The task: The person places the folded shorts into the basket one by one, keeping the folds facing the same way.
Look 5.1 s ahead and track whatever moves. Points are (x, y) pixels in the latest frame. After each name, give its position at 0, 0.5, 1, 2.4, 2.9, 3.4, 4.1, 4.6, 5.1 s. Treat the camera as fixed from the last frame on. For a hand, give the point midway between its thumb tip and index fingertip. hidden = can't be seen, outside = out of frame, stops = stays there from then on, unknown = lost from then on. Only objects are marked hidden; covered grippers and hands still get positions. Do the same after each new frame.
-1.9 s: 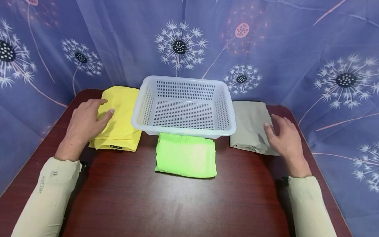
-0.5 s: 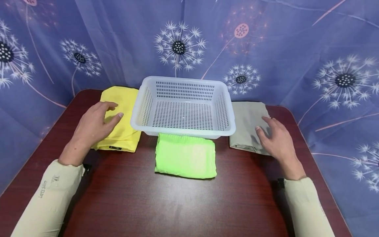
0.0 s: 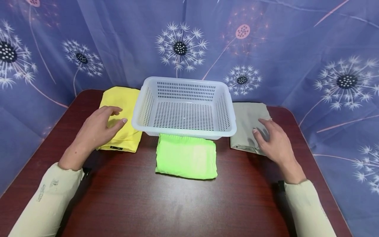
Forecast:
left hand: (125, 116) (129, 123) (134, 131) (148, 141) (151, 144) (154, 145) (160, 147) (164, 148) (166, 151)
right hand: (259, 125) (253, 128) (249, 132) (236, 139) (233, 142) (229, 143) (224, 143) (219, 145) (215, 146)

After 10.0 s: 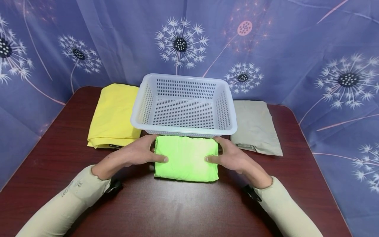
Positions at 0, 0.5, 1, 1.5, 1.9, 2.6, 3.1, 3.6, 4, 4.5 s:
folded neon green shorts: (187, 159) (187, 159) (187, 159) (188, 157) (188, 155) (189, 150) (191, 146) (190, 141) (191, 138) (191, 135)
left hand: (172, 146) (172, 142) (171, 142) (171, 139) (172, 142) (173, 139) (174, 136) (172, 132) (174, 127) (174, 123)
right hand: (206, 149) (207, 146) (208, 147) (208, 145) (210, 146) (211, 142) (214, 139) (213, 134) (213, 130) (213, 126)

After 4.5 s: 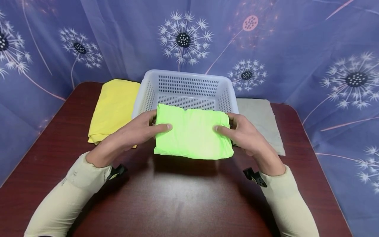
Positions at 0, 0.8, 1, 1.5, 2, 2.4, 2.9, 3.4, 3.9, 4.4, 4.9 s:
folded neon green shorts: (193, 133) (193, 125) (192, 123) (190, 119) (191, 117) (192, 114) (192, 111) (190, 108) (190, 104) stops
left hand: (176, 121) (175, 116) (175, 115) (173, 112) (173, 109) (174, 106) (173, 103) (168, 101) (167, 96) (170, 99) (168, 100)
right hand: (215, 124) (215, 117) (215, 115) (213, 111) (213, 109) (214, 106) (215, 102) (214, 101) (214, 99) stops

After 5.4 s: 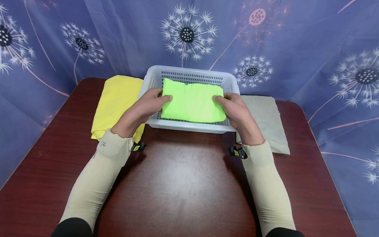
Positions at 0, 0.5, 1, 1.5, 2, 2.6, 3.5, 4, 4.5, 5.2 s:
folded neon green shorts: (193, 102) (193, 104) (193, 107) (193, 108) (192, 110) stops
left hand: (174, 97) (176, 99) (172, 99) (172, 105) (173, 107) (174, 108) (173, 108) stops
right hand: (215, 97) (215, 100) (214, 103) (214, 105) (213, 107) (216, 110) (213, 109) stops

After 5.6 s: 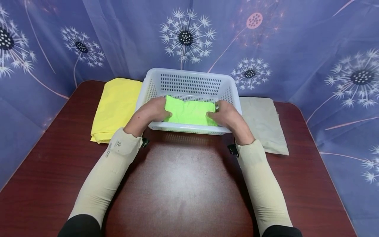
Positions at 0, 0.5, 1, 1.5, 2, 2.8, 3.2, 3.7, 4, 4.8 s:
left hand: (170, 112) (168, 112) (168, 110) (169, 109) (168, 107) (170, 104) (170, 101) (175, 104) (175, 106) (174, 109)
right hand: (213, 111) (214, 110) (214, 109) (216, 107) (217, 105) (219, 103) (220, 103) (224, 102) (230, 102) (242, 100)

